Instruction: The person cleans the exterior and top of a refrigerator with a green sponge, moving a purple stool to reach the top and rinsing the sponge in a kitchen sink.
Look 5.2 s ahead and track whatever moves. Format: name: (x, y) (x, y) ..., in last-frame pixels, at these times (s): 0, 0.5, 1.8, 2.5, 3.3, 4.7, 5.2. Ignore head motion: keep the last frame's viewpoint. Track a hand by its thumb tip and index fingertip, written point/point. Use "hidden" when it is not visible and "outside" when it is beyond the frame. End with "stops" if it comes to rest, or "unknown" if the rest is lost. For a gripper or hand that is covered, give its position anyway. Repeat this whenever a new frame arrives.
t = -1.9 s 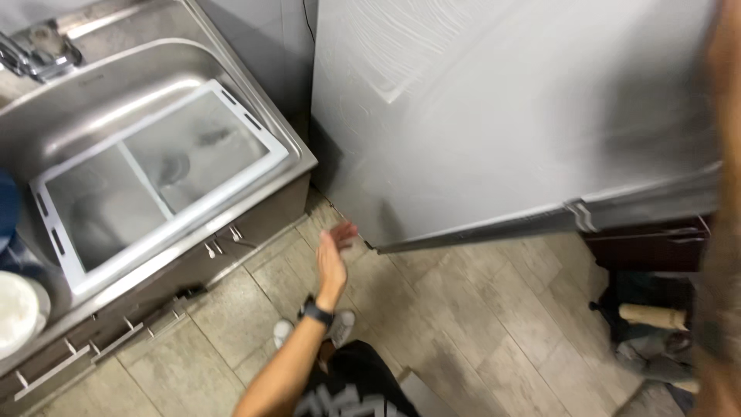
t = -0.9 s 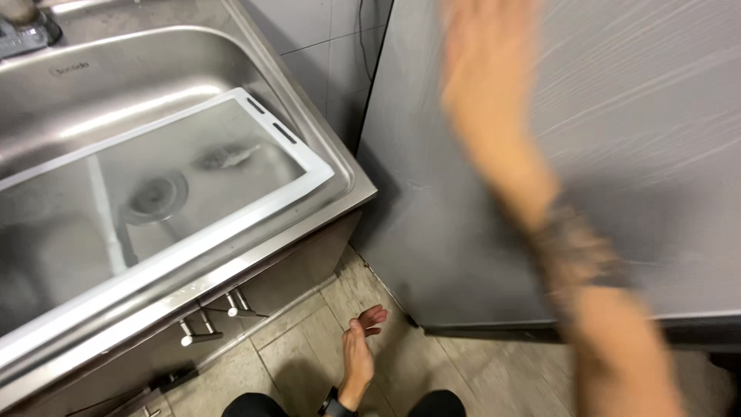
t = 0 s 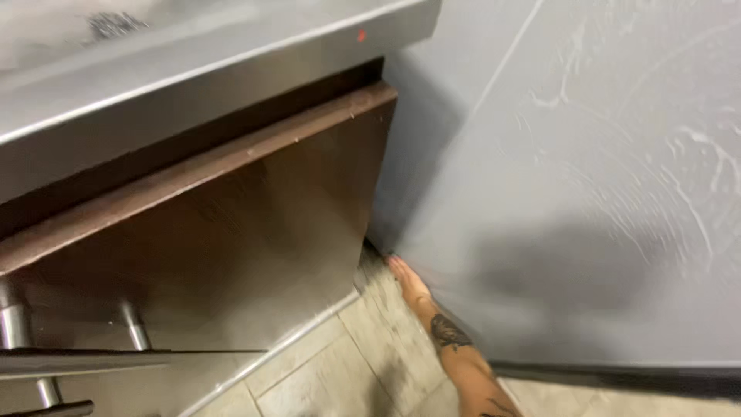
green sponge: hidden (439, 194) hidden (507, 164) hidden hidden hidden
left hand: (317, 394)/(360, 388) (349, 374)/(402, 375) unknown
right hand: (400, 283)/(393, 266) (446, 242)/(424, 207) unknown

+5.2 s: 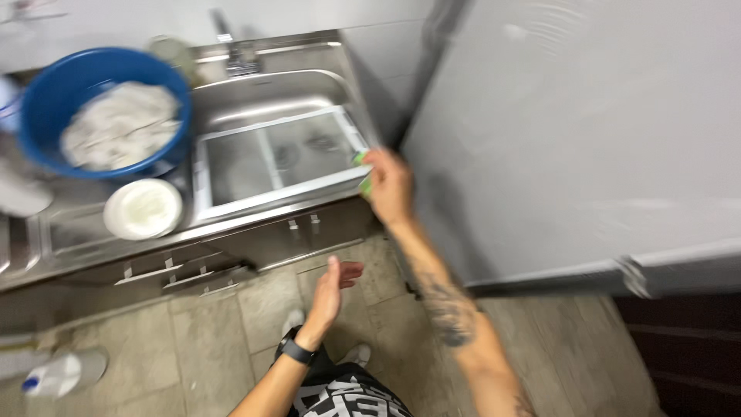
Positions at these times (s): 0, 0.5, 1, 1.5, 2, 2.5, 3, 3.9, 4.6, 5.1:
green sponge: (365, 173) (285, 182) (303, 179) hidden hidden hidden hidden hidden hidden hidden
purple folding step stool: hidden hidden hidden (607, 240) (607, 240) (607, 240) (607, 240) (607, 240) (607, 240) (626, 231)
purple trash bin with white liner: hidden hidden hidden (681, 218) (681, 218) (681, 218) (683, 218) (575, 209) (551, 163) (551, 163)
left hand: (331, 255)/(364, 264) (231, 235)/(270, 244) (353, 212)/(379, 237) (611, 376)/(589, 403) (687, 328)/(670, 349) (695, 251)/(683, 263) (677, 232)/(670, 241) (598, 245)/(596, 253) (566, 252)/(562, 259) (551, 249)/(544, 251)
right hand: (376, 166)/(366, 157) (290, 189)/(284, 183) (396, 238)/(391, 229) (554, 380)/(546, 374) (664, 368)/(651, 362) (711, 292)/(701, 290) (683, 238)/(668, 237) (584, 240)/(580, 241) (591, 231)/(592, 229) (634, 226)/(631, 235)

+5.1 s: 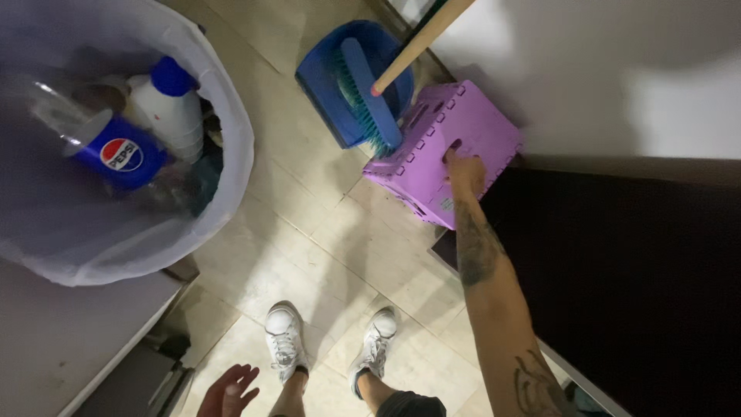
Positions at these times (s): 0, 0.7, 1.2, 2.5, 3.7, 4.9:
purple folding step stool: (446, 151) (436, 197) (379, 258) outside outside outside
left hand: (231, 386)/(239, 369) outside outside outside outside outside
right hand: (451, 147)/(452, 168) (434, 177)/(436, 210) (386, 236)/(394, 240) outside outside outside

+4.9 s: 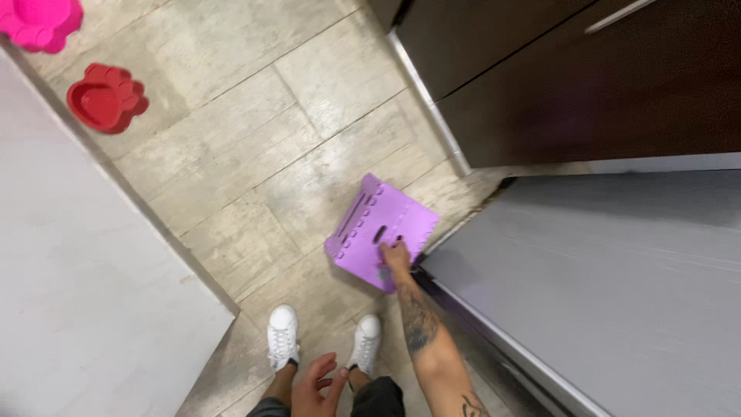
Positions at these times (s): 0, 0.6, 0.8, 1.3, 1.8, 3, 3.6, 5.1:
left hand: (346, 371)/(337, 355) (582, 242)/(540, 187) (653, 3)/outside outside outside outside outside outside
right hand: (381, 245)/(380, 252) (485, 243)/(486, 233) (554, 148)/(566, 139) outside outside outside outside outside

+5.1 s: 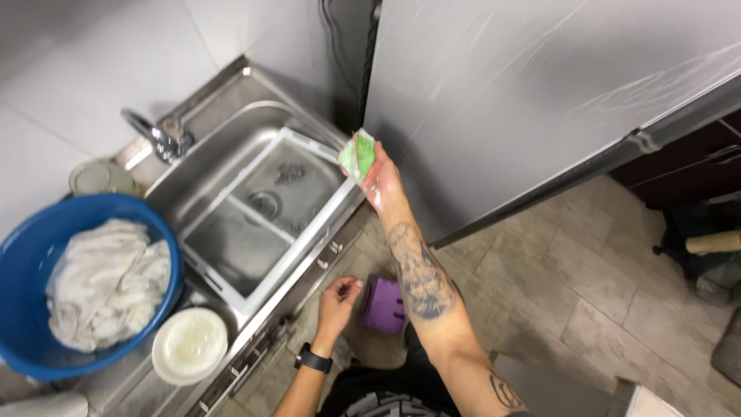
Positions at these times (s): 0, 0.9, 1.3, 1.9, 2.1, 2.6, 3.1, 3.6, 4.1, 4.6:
green sponge: (358, 155) (427, 55) outside outside outside outside outside outside outside outside
left hand: (360, 282)/(358, 281) (438, 85)/(432, 88) outside outside outside outside outside outside outside outside
right hand: (376, 142)/(356, 143) (455, 27)/(420, 45) outside outside unknown

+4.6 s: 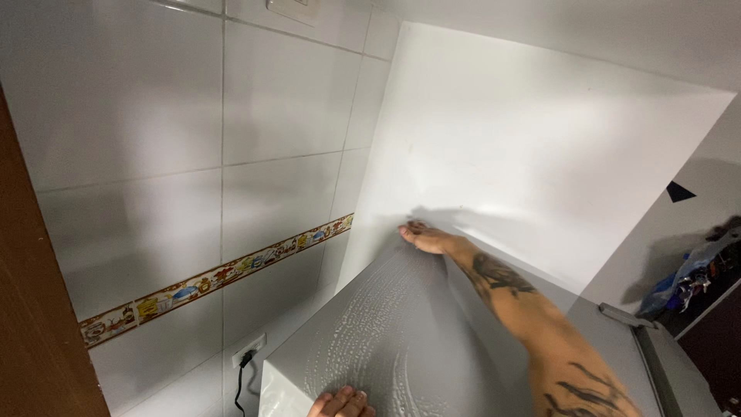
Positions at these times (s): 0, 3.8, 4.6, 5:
green sponge: (405, 228) (565, 290) (563, 314) (570, 314)
left hand: (369, 405)/(370, 408) (278, 382)/(275, 365) (351, 397)/(363, 384) (355, 396)/(367, 384)
right hand: (399, 230)/(400, 225) (568, 303)/(556, 288) (559, 325)/(557, 307) (561, 327)/(554, 308)

